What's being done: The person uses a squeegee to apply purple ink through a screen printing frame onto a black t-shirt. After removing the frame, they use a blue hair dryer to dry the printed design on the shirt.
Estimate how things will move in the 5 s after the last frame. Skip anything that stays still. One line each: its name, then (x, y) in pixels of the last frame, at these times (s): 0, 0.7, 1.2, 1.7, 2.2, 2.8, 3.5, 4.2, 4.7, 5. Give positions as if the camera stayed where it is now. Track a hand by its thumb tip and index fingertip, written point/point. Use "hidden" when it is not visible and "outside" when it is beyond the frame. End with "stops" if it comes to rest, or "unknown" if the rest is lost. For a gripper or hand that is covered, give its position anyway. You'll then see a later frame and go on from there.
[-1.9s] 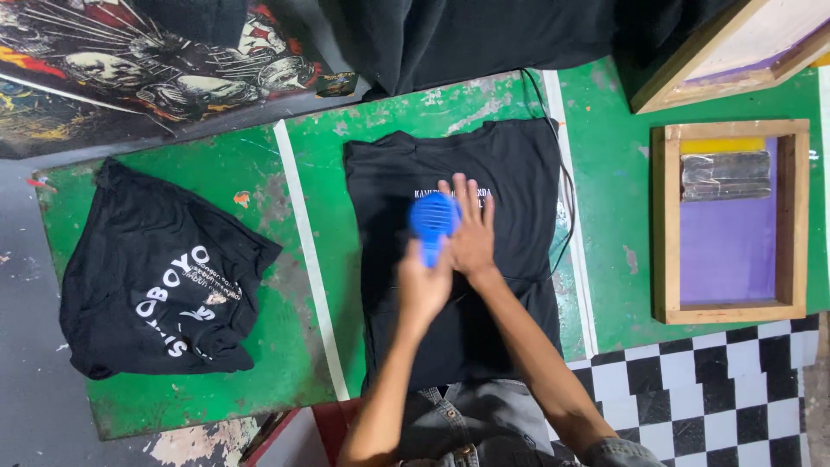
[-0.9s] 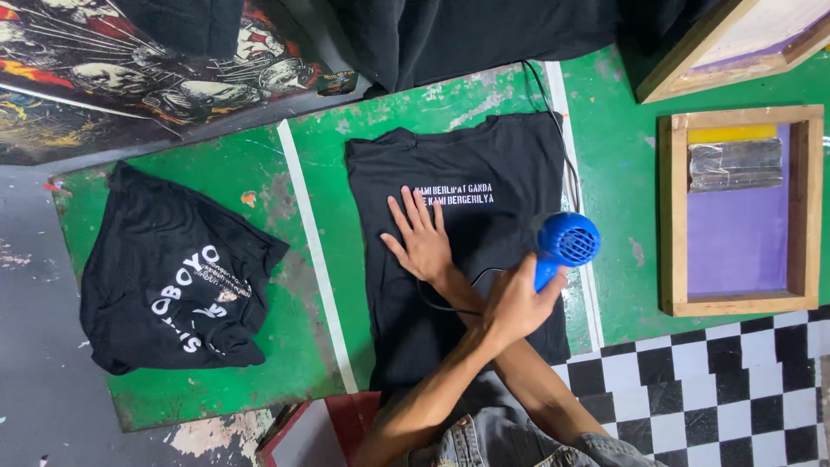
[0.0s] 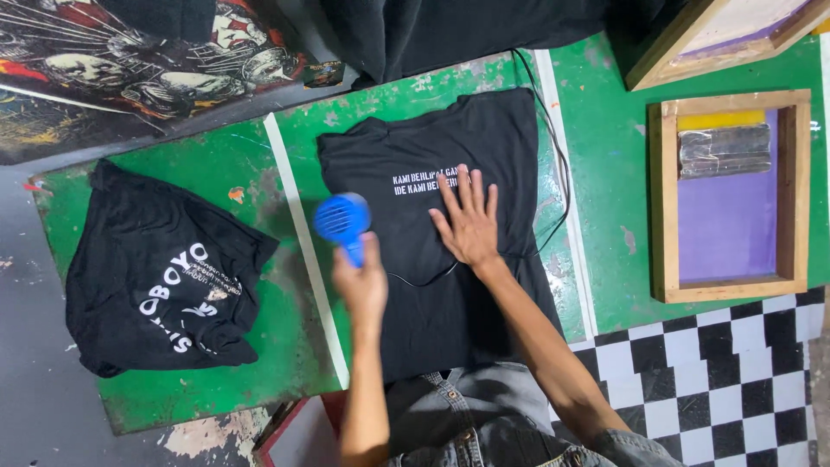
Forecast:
blue hair dryer: (344, 222) (431, 196) (279, 252) (505, 205) (372, 196) (428, 205) (342, 204) (523, 229) (403, 188) (289, 228)
left hand: (371, 238)/(368, 251) (449, 226)/(429, 220) (310, 264)/(308, 279) (511, 233)/(498, 245) (394, 217)/(387, 235) (446, 228)/(435, 238) (364, 223)/(360, 236) (519, 259)/(500, 258) (418, 217)/(406, 224) (320, 240)/(319, 255)
right hand: (431, 213)/(437, 178) (449, 217)/(456, 189) (461, 212)/(474, 176) (407, 202)/(412, 164) (431, 193)/(436, 158) (391, 209)/(386, 174) (438, 197)/(449, 161) (385, 220)/(385, 186) (436, 201)/(447, 158) (449, 194)/(461, 160)

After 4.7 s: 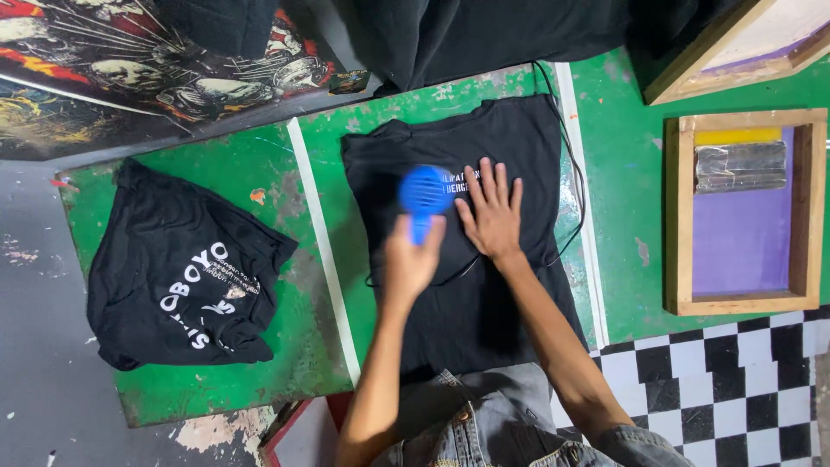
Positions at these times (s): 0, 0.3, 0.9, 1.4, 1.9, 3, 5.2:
blue hair dryer: (425, 196) (313, 231) (579, 248) (349, 207) (416, 216) (299, 230) (582, 247)
left hand: (439, 224)/(426, 230) (343, 243)/(340, 259) (567, 277)/(548, 266) (371, 227)/(365, 239) (435, 236)/(428, 247) (331, 242)/(328, 251) (577, 280)/(554, 281)
right hand: (455, 211)/(467, 170) (468, 205)/(480, 172) (406, 223)/(406, 189) (482, 211)/(492, 176) (459, 212)/(467, 177) (502, 202)/(517, 168) (402, 242)/(404, 207)

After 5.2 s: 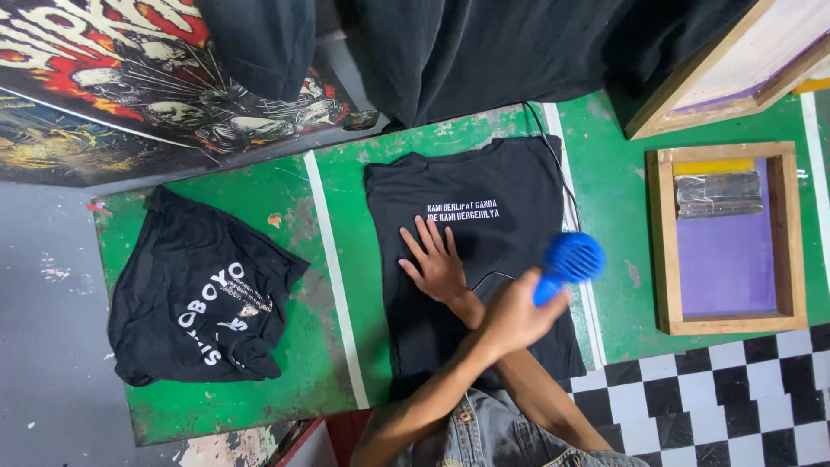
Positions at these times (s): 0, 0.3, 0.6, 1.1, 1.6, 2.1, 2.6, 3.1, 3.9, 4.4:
blue hair dryer: (571, 261) (538, 253) (371, 232) (371, 241) (600, 269) (347, 231) (360, 244) (575, 260) (305, 250) (551, 267)
left hand: (567, 292)/(546, 294) (536, 281)/(517, 269) (390, 249)/(385, 257) (389, 260)/(383, 265) (583, 298)/(566, 286) (369, 247)/(364, 256) (382, 259)/(377, 268) (566, 290)/(547, 279) (335, 261)/(332, 271) (546, 294)/(530, 286)
right hand: (402, 261)/(404, 228) (431, 243)/(435, 210) (471, 236)/(480, 204) (467, 231)/(472, 202) (403, 246)/(399, 217) (474, 231)/(482, 199) (473, 231)/(490, 200) (402, 240)/(403, 210) (500, 223)/(513, 193) (412, 239)/(414, 208)

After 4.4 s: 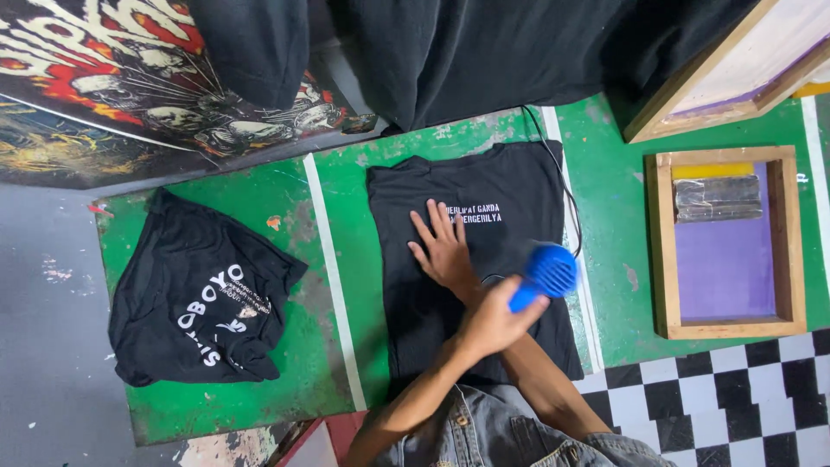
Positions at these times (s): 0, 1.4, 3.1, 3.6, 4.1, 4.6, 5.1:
blue hair dryer: (549, 272) (514, 268) (537, 259) (441, 237) (339, 252) (543, 274) (450, 240)
left hand: (543, 299)/(528, 291) (516, 295)/(505, 292) (540, 293)/(526, 285) (454, 261)/(443, 262) (366, 270)/(360, 276) (536, 300)/(522, 291) (457, 265)/(444, 263)
right hand: (411, 244)/(413, 213) (432, 252)/(438, 221) (418, 248)/(422, 215) (459, 249)/(460, 216) (495, 237)/(514, 208) (418, 247)/(422, 215) (459, 247)/(467, 211)

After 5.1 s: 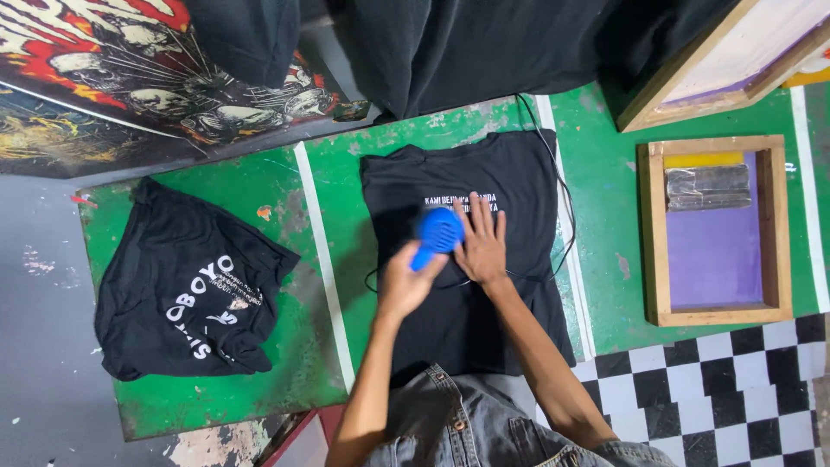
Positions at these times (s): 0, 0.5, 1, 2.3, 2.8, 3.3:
blue hair dryer: (438, 233) (325, 252) (537, 258) (496, 254) (473, 240) (340, 248)
left hand: (446, 258)/(433, 256) (351, 266)/(346, 271) (531, 285)/(515, 285) (494, 275)/(480, 287) (470, 259)/(461, 270) (355, 263)/(352, 280)
right hand: (449, 241)/(456, 205) (485, 231)/(504, 201) (413, 240)/(418, 206) (427, 236)/(434, 204) (441, 241)/(446, 205) (500, 233)/(521, 204)

